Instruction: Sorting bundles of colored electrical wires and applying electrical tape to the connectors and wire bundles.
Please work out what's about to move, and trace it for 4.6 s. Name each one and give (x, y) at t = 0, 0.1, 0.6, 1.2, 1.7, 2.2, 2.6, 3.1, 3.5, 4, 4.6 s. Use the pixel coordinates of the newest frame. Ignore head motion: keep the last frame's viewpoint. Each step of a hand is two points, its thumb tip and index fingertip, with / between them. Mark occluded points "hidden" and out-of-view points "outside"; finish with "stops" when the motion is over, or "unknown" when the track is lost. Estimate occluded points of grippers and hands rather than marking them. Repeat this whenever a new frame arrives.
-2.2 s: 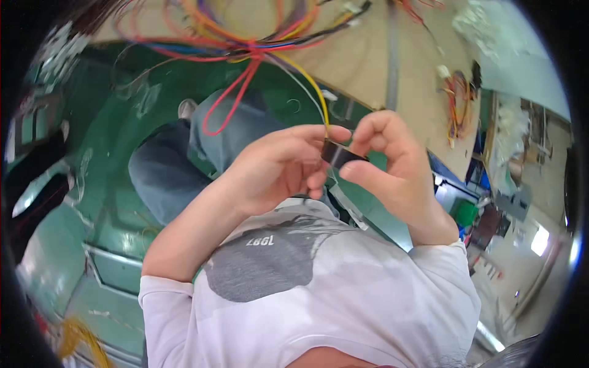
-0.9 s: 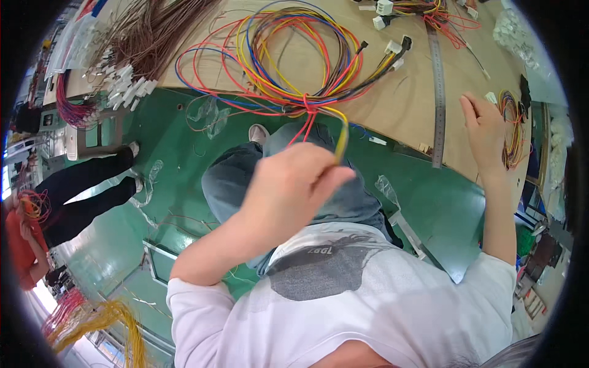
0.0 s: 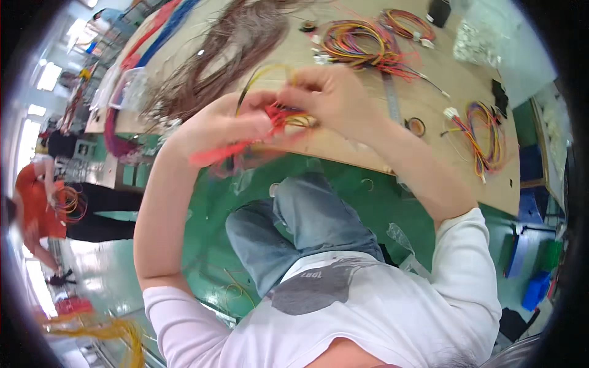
coiled multicolored wire harness: (271, 124) (273, 144) (265, 171) (289, 138) (396, 40) (201, 118) stops
coiled multicolored wire harness: (70, 202) (70, 202) (70, 202) (70, 202) (70, 202) (70, 202) (70, 202) (96, 207) (102, 221) (115, 211) (131, 237)
left hand: (272, 124)/(282, 119) (249, 96)/(280, 104) (248, 113)/(267, 116) (304, 136)/(291, 113) (220, 172)/(204, 157) (67, 229)/(71, 229) (64, 211)/(71, 211) (78, 198)/(86, 196) (77, 207)/(80, 195) (104, 226)/(109, 223) (103, 224)/(109, 208)
right hand: (289, 104)/(288, 99) (289, 78)/(287, 79) (274, 70)/(274, 87) (307, 114)/(294, 135) outside (222, 13)/(209, 34) (38, 222)/(61, 241) (70, 235)/(79, 230) (90, 203)/(98, 181) (112, 193)/(117, 191) (117, 224)/(124, 217)

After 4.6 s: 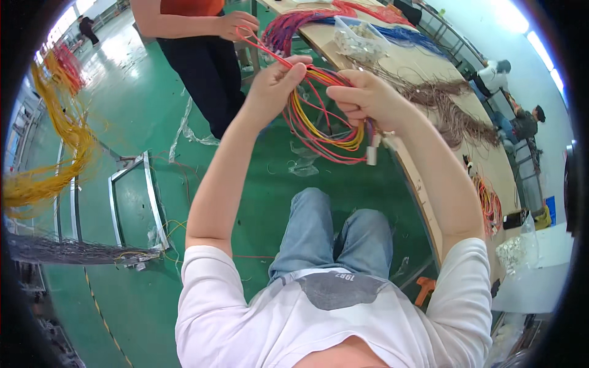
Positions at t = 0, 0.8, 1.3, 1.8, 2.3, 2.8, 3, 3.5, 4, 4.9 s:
black electrical tape roll: (470, 259) (470, 259) (470, 259) (470, 259) (464, 259) (459, 254) (453, 254) (454, 252) (453, 244) (452, 239)
coiled multicolored wire harness: (327, 115) (410, 228) (420, 217) (453, 196) (444, 191) (436, 191) (437, 193) (436, 194) (448, 201) (441, 196)
left hand: (300, 64)/(310, 65) (403, 203)/(391, 206) (417, 207)/(406, 204) (424, 192)/(429, 191) (427, 226)/(441, 222) (424, 233)/(428, 233) (422, 234)/(428, 235) (432, 232)/(433, 230) (437, 248)/(440, 242) (440, 230)/(440, 227)
right hand: (330, 90)/(340, 98) (415, 222)/(431, 202) (428, 220)/(429, 216) (449, 243)/(453, 239) (457, 270)/(464, 265) (459, 267)/(461, 262) (447, 269)/(451, 263) (448, 269)/(450, 264) (433, 264)/(442, 256) (440, 244)/(435, 244)

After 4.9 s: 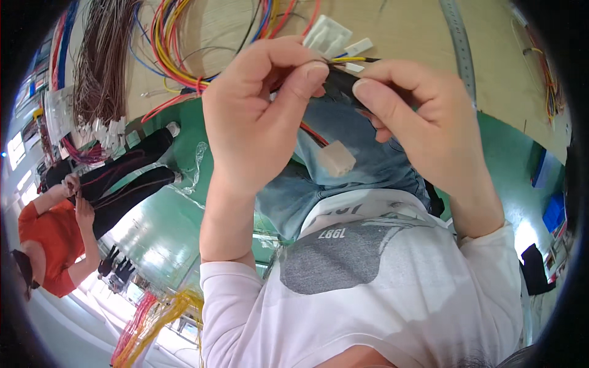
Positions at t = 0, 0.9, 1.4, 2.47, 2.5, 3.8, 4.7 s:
black electrical tape roll: (354, 92) (335, 90) (340, 93) (338, 98) (336, 99) (336, 88) (304, 67)
coiled multicolored wire harness: (212, 46) (193, 56) (194, 55) (191, 54) (191, 54) (182, 55) (192, 53)
left hand: (317, 71)/(311, 61) (284, 30)/(285, 27) (281, 22)/(281, 25) (276, 28)/(287, 23) (276, 27)/(287, 23) outside/(301, 6) (258, 24)/(254, 2)
right hand: (363, 92)/(359, 90) (321, 57)/(319, 67) (318, 59)/(318, 70) (311, 65)/(311, 79) (311, 64)/(310, 79) (322, 53)/(317, 57) (297, 29)/(293, 15)

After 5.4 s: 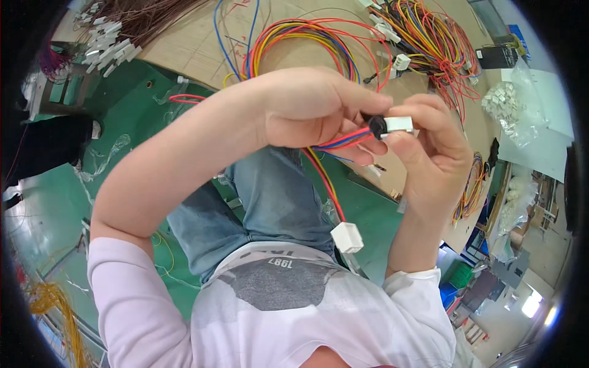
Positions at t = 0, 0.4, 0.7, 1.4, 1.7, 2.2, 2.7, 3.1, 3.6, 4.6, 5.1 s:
black electrical tape roll: (370, 120) (389, 98) (391, 106) (386, 126) (386, 107) (372, 112) (357, 113) (349, 125) (355, 204) (332, 211) (339, 206)
coiled multicolored wire harness: (302, 69) (299, 68) (303, 70) (300, 77) (293, 73) (315, 70) (312, 67) (342, 89) (317, 103) (298, 122) (296, 128)
left hand: (388, 98)/(393, 122) (385, 92)/(384, 87) (387, 92)/(388, 85) (399, 142)/(394, 125) (412, 114)/(396, 102) (396, 136)/(377, 90) (384, 144)/(371, 82) (372, 176)/(371, 87) (330, 193)/(335, 174) (340, 182)/(341, 185) (347, 181)/(347, 183)
right hand: (388, 140)/(399, 115) (386, 173)/(407, 152) (387, 185)/(409, 162) (411, 193)/(421, 159) (396, 193)/(408, 163) (389, 169)/(392, 146) (380, 166)/(379, 145) (369, 160)/(361, 140) (362, 157)/(360, 145) stops

